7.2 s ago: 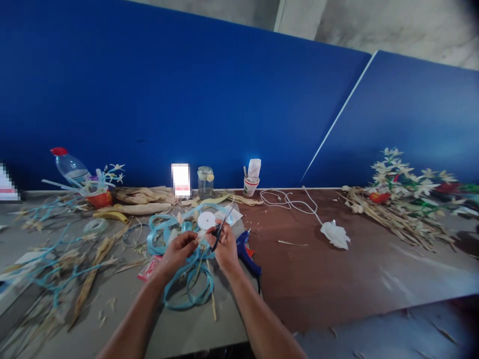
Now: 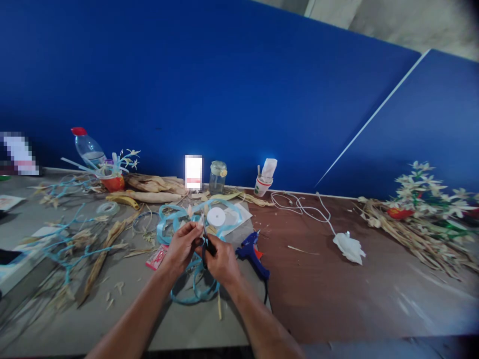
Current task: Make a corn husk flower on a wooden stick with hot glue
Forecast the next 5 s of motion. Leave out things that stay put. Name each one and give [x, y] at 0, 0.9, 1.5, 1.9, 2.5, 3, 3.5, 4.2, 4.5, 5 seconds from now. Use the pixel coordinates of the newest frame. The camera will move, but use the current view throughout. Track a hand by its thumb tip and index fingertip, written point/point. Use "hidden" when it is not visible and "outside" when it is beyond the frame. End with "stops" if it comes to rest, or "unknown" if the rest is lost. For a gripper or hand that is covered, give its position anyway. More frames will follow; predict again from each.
black-handled scissors: [206, 239] [208, 239] [220, 230] [222, 226] [215, 228] [211, 220] stops
small corn husk petal: [198, 221] [198, 223] [184, 212] [181, 212] [187, 217] [185, 214] [185, 214] [186, 214] [185, 214] [193, 221]
wooden stick: [219, 296] [219, 296] [219, 296] [219, 296] [219, 296] [219, 296] [215, 289] [217, 294] [249, 312] [232, 257]
left hand: [204, 227]/[199, 232] [202, 226]/[198, 230] [186, 217]/[185, 222] [182, 216]/[181, 219] [192, 220]/[191, 224] [194, 221]/[192, 228] [194, 222]/[194, 227] [195, 223]/[195, 226] stops
right hand: [200, 249]/[199, 244] [204, 249]/[202, 240] [212, 241]/[221, 225] [223, 236]/[226, 223] [219, 239]/[219, 234] [220, 274]/[220, 275] [220, 275]/[219, 275] [218, 267]/[218, 268] [247, 294]/[245, 303] [228, 246]/[222, 246]

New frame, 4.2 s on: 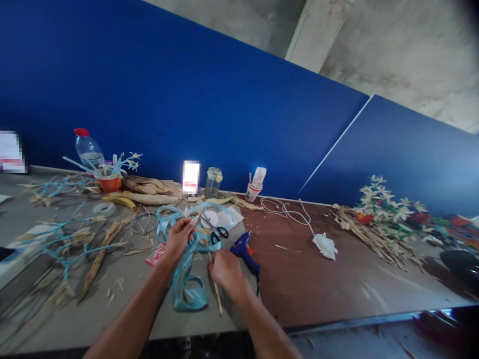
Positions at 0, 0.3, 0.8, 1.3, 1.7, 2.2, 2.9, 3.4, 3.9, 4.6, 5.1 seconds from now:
small corn husk petal: [187, 213] [186, 214] [194, 219] [198, 222] [202, 227] [204, 226] [206, 228] [204, 222] [203, 227] [208, 228] [203, 220]
wooden stick: [216, 285] [244, 297] [230, 250] [212, 235] hidden hidden [212, 225] hidden hidden [212, 221] [211, 222]
left hand: [196, 221]/[195, 225] [196, 222]/[195, 225] [198, 222]/[197, 227] [198, 222]/[197, 227] [205, 226]/[202, 231] [208, 228]/[203, 234] [208, 231]/[201, 236] [203, 225]/[202, 229] [208, 227]/[203, 233] [205, 230]/[202, 234] [203, 223]/[198, 230]
right hand: [215, 263]/[215, 265] [242, 284]/[241, 291] [225, 242]/[220, 243] [202, 227]/[197, 231] [205, 224]/[201, 231] [207, 225]/[205, 237] [210, 224]/[213, 240] [210, 217]/[207, 234] [205, 225]/[203, 239] [212, 221]/[217, 239] unknown

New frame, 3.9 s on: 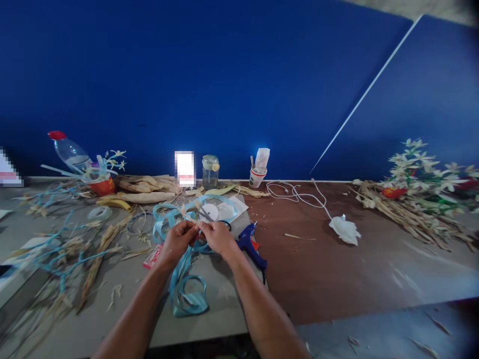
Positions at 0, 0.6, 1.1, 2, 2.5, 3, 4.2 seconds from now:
right hand: [200, 222]/[200, 238] [206, 219]/[212, 238] unknown

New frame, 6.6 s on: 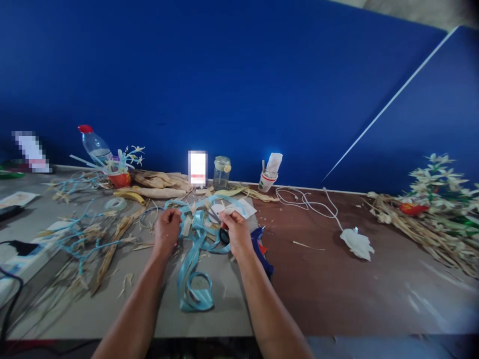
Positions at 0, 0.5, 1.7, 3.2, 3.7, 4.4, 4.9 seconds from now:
small corn husk petal: [225, 212] [221, 210] [216, 218] [223, 212] [224, 212] [221, 213] [221, 217]
left hand: [180, 213]/[182, 215] [195, 227]/[194, 223] [206, 223]/[204, 216] [181, 224]/[184, 216] [192, 222]/[194, 223] [182, 229]/[181, 232] [179, 244]/[178, 250]
right hand: [222, 212]/[221, 217] [221, 214]/[221, 220] [210, 223]/[210, 225] [222, 219]/[224, 225] [223, 219]/[222, 224] [219, 221]/[222, 228] [218, 222]/[221, 229]

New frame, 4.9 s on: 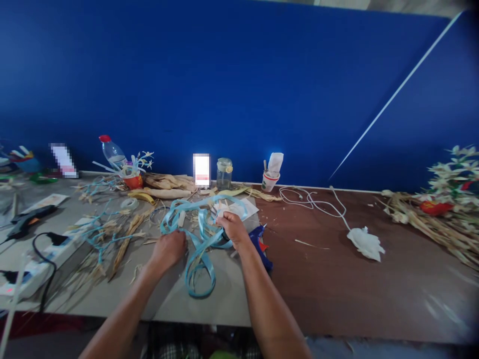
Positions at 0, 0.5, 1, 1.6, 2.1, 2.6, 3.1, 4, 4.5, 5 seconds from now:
small corn husk petal: [220, 213] [217, 211] [221, 208] [217, 208] [215, 210] [195, 197] [183, 194] [181, 195] [197, 201] [202, 204]
thin stem with husk flower: hidden hidden hidden hidden hidden hidden hidden [197, 253] [188, 261] [189, 263]
left hand: [183, 239]/[182, 244] [203, 208]/[203, 207] [211, 219]/[211, 217] [215, 223]/[217, 219] [211, 219]/[212, 218] [194, 208]/[194, 205] [185, 204]/[186, 202] [182, 204]/[183, 201] [195, 210]/[197, 208] [200, 213]/[202, 211]
right hand: [217, 218]/[221, 224] [214, 222]/[216, 226] [221, 209]/[222, 216] [216, 212]/[217, 215] [218, 210]/[217, 212] [219, 213]/[216, 209] [210, 217]/[204, 216] [192, 221]/[193, 222] [205, 212]/[204, 214] [212, 216]/[212, 217]

